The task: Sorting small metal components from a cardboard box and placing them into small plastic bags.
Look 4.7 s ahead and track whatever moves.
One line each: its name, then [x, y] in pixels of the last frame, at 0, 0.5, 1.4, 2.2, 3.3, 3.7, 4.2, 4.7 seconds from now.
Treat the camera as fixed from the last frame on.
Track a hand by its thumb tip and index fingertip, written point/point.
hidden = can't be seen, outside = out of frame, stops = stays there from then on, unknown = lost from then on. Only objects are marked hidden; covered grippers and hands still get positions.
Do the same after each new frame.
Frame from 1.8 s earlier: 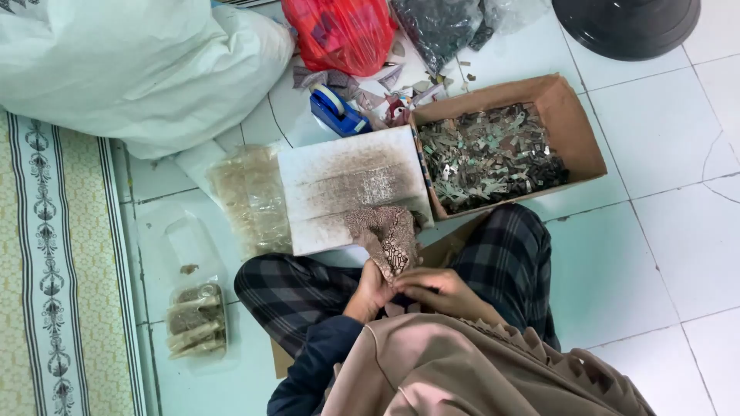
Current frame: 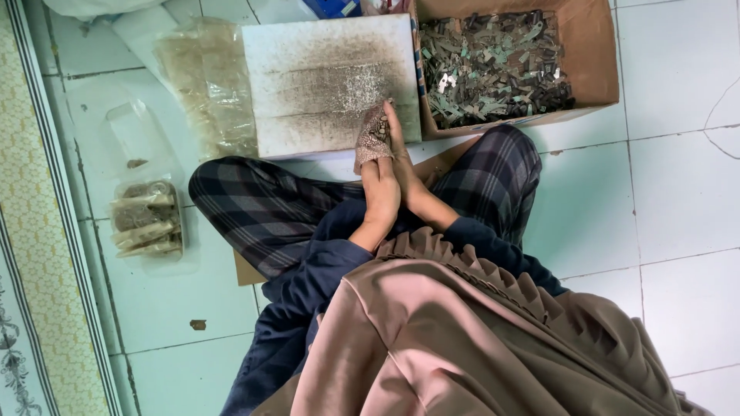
brown patterned cloth: [373, 139] [367, 151] [359, 132] [371, 141] [376, 137] [364, 131] [367, 26] outside
left hand: [384, 154]/[387, 164] [360, 146]/[371, 150] [367, 132]/[357, 147] [374, 146]/[368, 133] [370, 115]/[384, 117] [371, 93]/[378, 98] [351, 72]/[375, 68] [358, 70]/[374, 72]
right hand: [375, 143]/[380, 105] [359, 160]/[352, 137] [401, 133]/[353, 144] [405, 127]/[360, 131] [377, 85]/[383, 117] [376, 82]/[368, 96] outside outside

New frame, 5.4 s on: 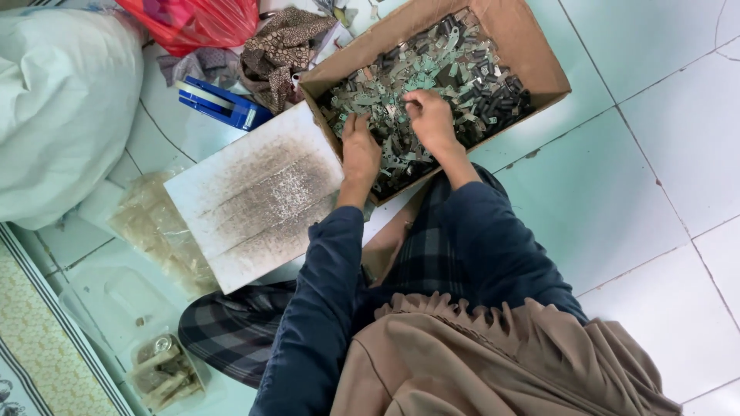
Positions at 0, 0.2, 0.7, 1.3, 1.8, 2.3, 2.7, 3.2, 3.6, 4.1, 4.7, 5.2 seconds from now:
flat metal blade: hidden hidden hidden [375, 147] [277, 190] [261, 191] stops
flat metal blade: hidden hidden hidden hidden hidden hidden hidden [333, 156] [281, 183] [274, 187] stops
left hand: [366, 134]/[366, 112] [360, 135]/[351, 108] [373, 131]/[378, 121] [366, 154]/[358, 136] [277, 191]/[276, 187] [296, 166]/[292, 155] [374, 145]/[373, 132] [324, 173]/[320, 163] [266, 208]/[250, 194] [262, 208]/[246, 192] [393, 147]/[388, 125] [372, 145]/[370, 140]
right hand: [408, 102]/[404, 95] [383, 100]/[378, 90] [384, 119]/[386, 113] [390, 139]/[391, 134] [298, 205]/[291, 198] [372, 142]/[367, 136] [383, 136]/[380, 127] [333, 153]/[327, 153] [267, 177]/[264, 172] [258, 186]/[260, 176] [397, 136]/[392, 128] [374, 138]/[373, 130]

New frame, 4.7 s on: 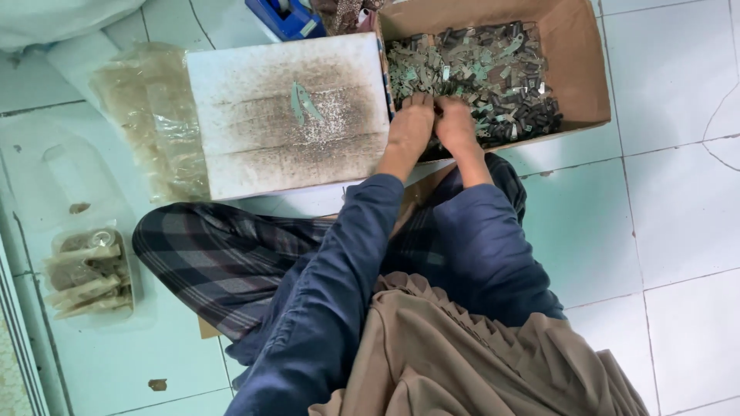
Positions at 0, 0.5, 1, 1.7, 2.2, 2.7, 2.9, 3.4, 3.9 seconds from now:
flat metal blade: hidden [424, 98] [319, 105] [315, 99] stops
flat metal blade: hidden hidden hidden hidden hidden hidden hidden [441, 99] [332, 104]
left hand: [427, 121]/[431, 98] [421, 103]/[420, 98] [306, 120]/[286, 101] [431, 128]/[436, 114] [420, 136]/[419, 130] [418, 132]/[417, 130] [419, 131]/[418, 126] [429, 117]/[431, 99] [330, 130]/[332, 115]
right hand: [437, 109]/[434, 101] [427, 96]/[428, 88] [312, 88]/[305, 67] [446, 102]/[443, 97] [445, 119]/[442, 114] [448, 123]/[437, 116] [445, 122]/[442, 119] [452, 99]/[452, 86] [342, 94]/[326, 89]

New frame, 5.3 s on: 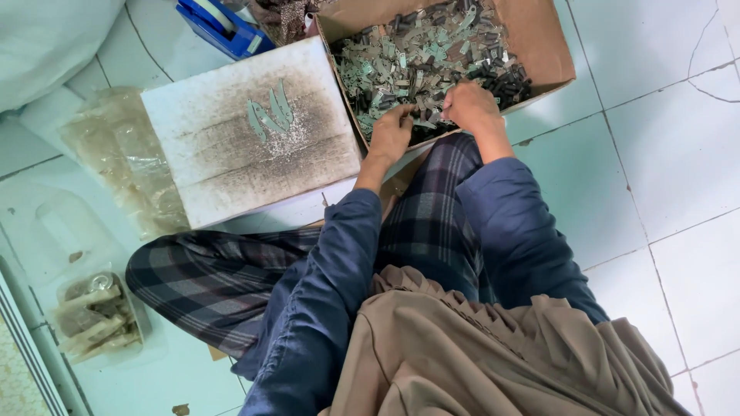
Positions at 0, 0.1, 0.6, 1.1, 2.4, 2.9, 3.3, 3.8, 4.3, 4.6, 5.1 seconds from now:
small flat metal piece: hidden hidden hidden hidden hidden hidden hidden hidden [408, 66] [346, 91] [270, 149]
left hand: [410, 116]/[413, 105] [408, 114]/[412, 102] [393, 107]/[400, 101] [385, 109]/[375, 86] [294, 133]/[293, 115] [333, 102]/[336, 86] [427, 80]/[434, 67] [415, 66]/[421, 57] [399, 61]/[404, 47] [347, 100]/[335, 76] [271, 153]/[254, 134]
right hand: [445, 110]/[443, 108] [444, 109]/[443, 107] [411, 116]/[414, 109] [423, 112]/[420, 109] [305, 111]/[304, 98] [350, 86]/[345, 76] [457, 44]/[455, 40] [453, 32]/[455, 20] [418, 57]/[419, 44] [348, 92]/[346, 78] [271, 145]/[260, 124]

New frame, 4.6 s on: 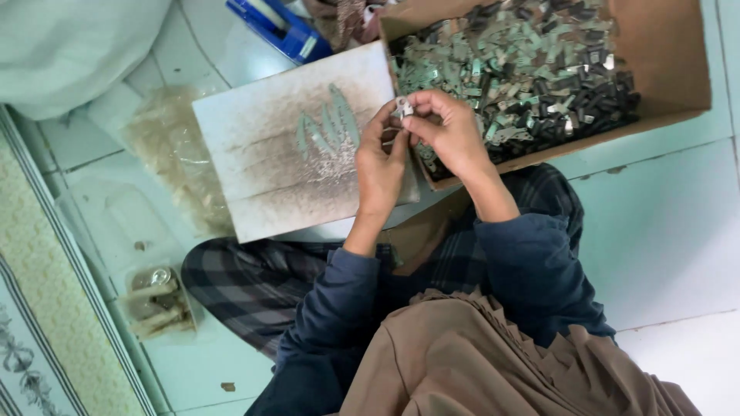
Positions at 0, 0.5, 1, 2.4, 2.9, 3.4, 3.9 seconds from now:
small flat metal piece: [402, 109] [313, 167] [320, 172] stops
small flat metal piece: hidden hidden hidden [341, 177] [329, 163] [327, 180] [327, 180]
left hand: [403, 129]/[391, 101] [315, 181]/[298, 160] [500, 76]/[505, 51] [343, 190]/[340, 180] [338, 180]/[329, 163] [434, 142]/[437, 125] [427, 131]/[438, 114]
right hand: [405, 119]/[404, 102] [315, 170]/[304, 147] [522, 25]/[515, 18] [340, 178]/[335, 173] [334, 161]/[329, 153] [462, 148]/[452, 132] [465, 146]/[466, 144]

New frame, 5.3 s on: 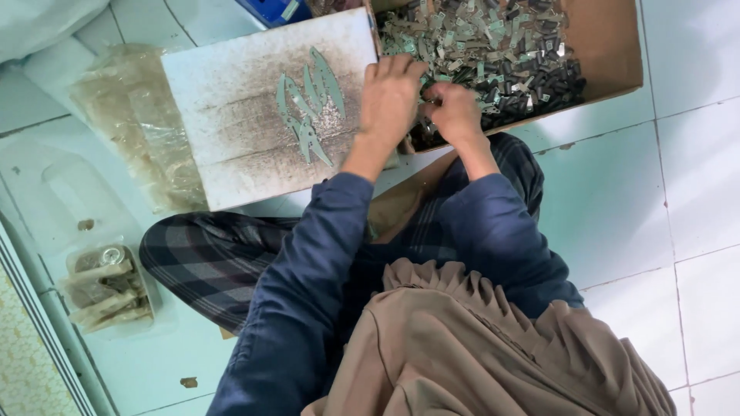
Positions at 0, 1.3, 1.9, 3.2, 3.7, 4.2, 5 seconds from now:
small flat metal piece: hidden hidden hidden [341, 126] [294, 132] [299, 148] [299, 148]
small clear plastic bag: hidden hidden hidden hidden hidden [160, 150] [98, 198]
left hand: [409, 88]/[417, 70] [322, 133]/[326, 120] [418, 109]/[424, 114] [350, 141]/[343, 127] [210, 167]/[209, 156] [162, 176]/[150, 169] [116, 205]/[98, 189]
right hand: [427, 106]/[424, 99] [330, 149]/[331, 127] [442, 105]/[434, 104] [342, 123]/[338, 108] [301, 128]/[297, 121] [162, 191]/[162, 187] [135, 220]/[136, 212]

